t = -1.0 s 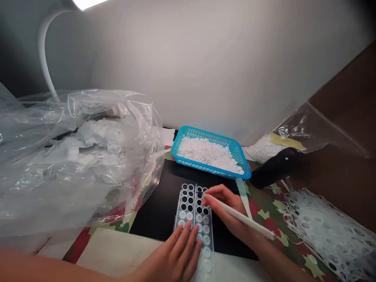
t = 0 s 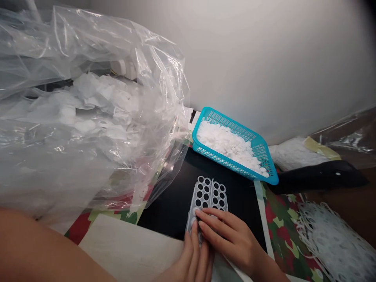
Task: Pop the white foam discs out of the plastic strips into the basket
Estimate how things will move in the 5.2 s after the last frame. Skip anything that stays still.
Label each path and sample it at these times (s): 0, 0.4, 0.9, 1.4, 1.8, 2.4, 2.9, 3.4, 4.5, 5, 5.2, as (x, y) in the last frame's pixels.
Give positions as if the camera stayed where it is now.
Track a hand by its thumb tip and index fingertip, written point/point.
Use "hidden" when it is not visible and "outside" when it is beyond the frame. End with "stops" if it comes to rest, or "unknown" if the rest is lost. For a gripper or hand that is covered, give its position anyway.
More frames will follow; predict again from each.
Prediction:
translucent perforated plastic strip: (208, 205) (209, 219) (206, 216) (206, 217) (209, 223) (209, 221) stops
long thin white picking tool: (238, 270) (246, 257) (239, 261) (238, 258) (283, 232) (268, 222) (240, 263) (241, 266) (273, 252) (254, 268) (255, 268)
small white foam disc: (196, 211) (210, 200) (197, 212) (203, 204) (240, 186) hidden hidden hidden hidden hidden hidden
small white foam disc: (204, 214) (204, 214) (204, 214) (204, 214) (204, 214) (204, 214) (205, 215) (205, 214) (236, 195) hidden hidden
right hand: (210, 234)/(198, 226) (221, 221)/(211, 209) (214, 238)/(205, 230) (215, 227)/(203, 216) (250, 205)/(249, 196) (236, 206)/(228, 207) (218, 238)/(207, 227) (218, 243)/(206, 229) (243, 216)/(238, 203) (229, 242)/(216, 231) (229, 242)/(216, 231)

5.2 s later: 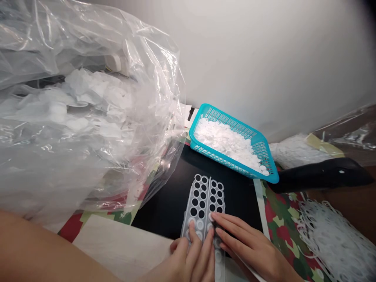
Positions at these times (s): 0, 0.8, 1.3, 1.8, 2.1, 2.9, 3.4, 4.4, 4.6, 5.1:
translucent perforated plastic strip: (206, 219) (206, 219) (206, 219) (205, 218) (208, 219) (205, 219) (205, 219) (208, 210) stops
long thin white picking tool: (253, 270) (261, 267) (256, 269) (256, 274) (262, 266) (293, 224) (294, 248) (275, 256) (272, 260) (260, 262)
small white foam disc: (211, 216) (225, 213) hidden hidden hidden hidden hidden hidden hidden hidden
small white foam disc: (218, 220) (218, 220) (218, 217) (219, 216) (228, 207) (270, 173) hidden hidden hidden hidden
left hand: (200, 266)/(214, 246) (198, 265)/(213, 247) (207, 268)/(213, 254) (209, 273)/(211, 259) (209, 272)/(210, 260) (205, 275)/(209, 261) (208, 275)/(217, 254) (216, 266)/(227, 235) (216, 270)/(227, 231) (214, 268)/(226, 231)
right hand: (226, 242)/(213, 231) (241, 232)/(231, 217) (232, 241)/(219, 228) (230, 241)/(216, 229) (237, 227)/(228, 213) (270, 188)/(273, 181) (245, 218)/(238, 214) (234, 229)/(228, 223) (235, 230)/(227, 225) (231, 225)/(220, 214)

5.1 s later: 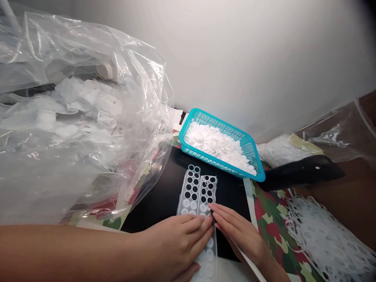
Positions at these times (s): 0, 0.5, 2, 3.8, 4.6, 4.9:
long thin white picking tool: (247, 259) (267, 237) (241, 255) hidden (232, 249) (234, 251)
small white foam disc: (210, 207) (233, 189) hidden hidden hidden hidden
left hand: (203, 269)/(215, 231) (202, 267)/(214, 231) (203, 270)/(210, 237) (200, 270)/(213, 232) (203, 268)/(209, 237) (203, 268)/(207, 238)
right hand: (222, 225)/(210, 215) (241, 208)/(239, 195) (214, 229)/(204, 219) unknown

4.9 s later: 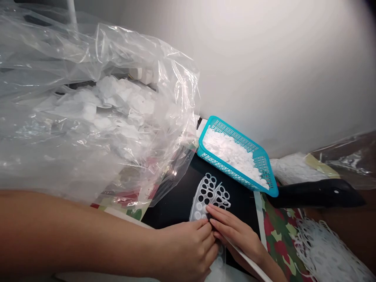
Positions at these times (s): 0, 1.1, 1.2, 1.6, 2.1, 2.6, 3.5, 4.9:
translucent perforated plastic strip: (207, 215) (206, 213) (208, 213) (210, 215) (205, 209) (206, 206) (209, 218) (209, 208)
long thin white picking tool: (247, 259) (239, 260) (240, 257) (256, 250) (242, 256) (237, 256) (290, 228) (231, 261)
small white foam disc: (206, 208) (206, 204) (208, 203) (227, 193) hidden hidden hidden hidden
small white foam disc: (199, 206) (199, 206) (199, 206) (199, 206) (200, 205) (199, 203) (261, 178) hidden
left hand: (215, 271)/(218, 243) (214, 270)/(223, 241) (214, 270)/(224, 241) (212, 269)/(225, 239) (213, 271)/(221, 242) (212, 271)/(222, 241) (209, 276)/(223, 256) outside/(213, 277)
right hand: (217, 232)/(208, 219) (215, 223)/(206, 209) (219, 221)/(211, 206) (236, 212)/(232, 201) (211, 226)/(202, 214) (209, 219)/(201, 205) (263, 191)/(264, 184) (213, 236)/(198, 225)

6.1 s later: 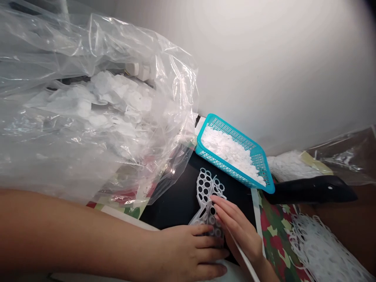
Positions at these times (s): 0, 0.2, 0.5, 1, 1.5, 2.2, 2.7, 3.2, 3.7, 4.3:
long thin white picking tool: (241, 252) (254, 249) (246, 253) (246, 260) (238, 263) (249, 243) (256, 240) (262, 239) (251, 249) (256, 249)
small white foam disc: (211, 197) (225, 190) hidden hidden hidden hidden hidden hidden hidden hidden
small white foam disc: hidden (203, 216) (203, 216) (204, 215) (203, 213) (224, 195) (230, 193) (235, 193) (211, 208) (209, 212)
right hand: (220, 220)/(211, 208) (234, 211)/(230, 200) (224, 225)/(215, 217) (216, 238)/(206, 228) (214, 233)/(202, 219) (230, 215)/(224, 204) (236, 210)/(231, 199) (242, 209)/(240, 199) (223, 224)/(214, 216) (222, 226)/(213, 221)

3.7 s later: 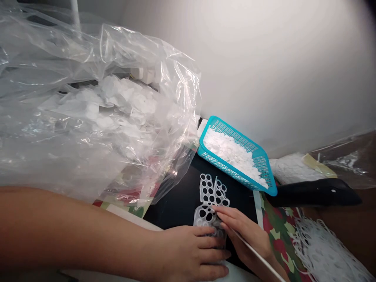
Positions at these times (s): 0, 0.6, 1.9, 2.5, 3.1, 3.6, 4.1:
long thin white picking tool: (253, 250) (258, 250) (265, 233) (304, 243) (282, 240) (261, 235) (265, 240)
small white foam disc: (213, 208) (211, 213) (212, 214) (243, 191) hidden hidden hidden
left hand: outside/(227, 272) outside/(226, 270) outside/(226, 271) outside/(227, 271) outside/(225, 277) (207, 255)/(213, 235) (207, 254)/(215, 237)
right hand: (225, 225)/(216, 217) (224, 227)/(215, 221) (230, 221)/(221, 219) (259, 208)/(254, 199) (239, 216)/(231, 212) (224, 220)/(219, 222) (224, 221)/(220, 221)

